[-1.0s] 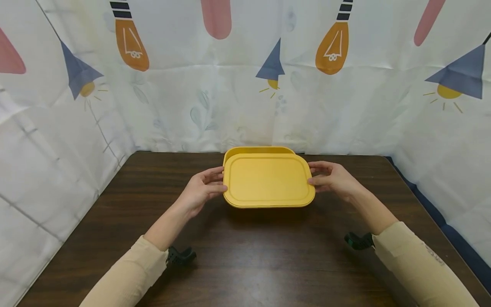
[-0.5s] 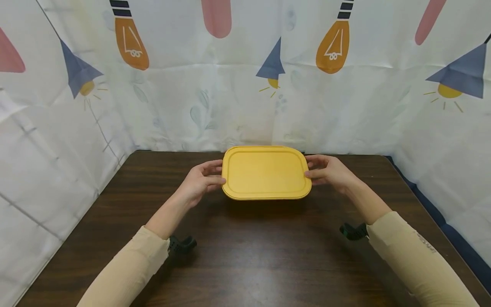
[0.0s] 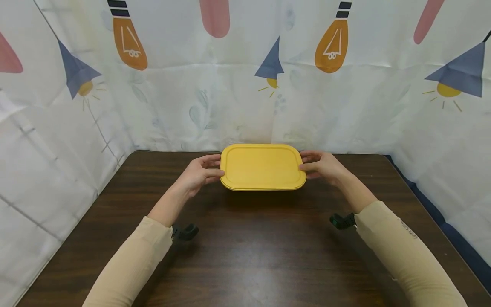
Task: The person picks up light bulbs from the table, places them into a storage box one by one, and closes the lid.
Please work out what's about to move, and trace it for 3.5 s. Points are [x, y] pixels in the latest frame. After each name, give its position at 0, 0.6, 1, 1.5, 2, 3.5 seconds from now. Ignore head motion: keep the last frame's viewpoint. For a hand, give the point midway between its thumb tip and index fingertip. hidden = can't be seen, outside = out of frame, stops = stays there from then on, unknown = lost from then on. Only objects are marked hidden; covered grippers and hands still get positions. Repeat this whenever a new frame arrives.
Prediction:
left hand: [214, 164] [214, 160] [215, 161] [216, 161] [217, 161] [233, 163]
right hand: [293, 161] [289, 157] [289, 155] [289, 157] [288, 158] [280, 159]

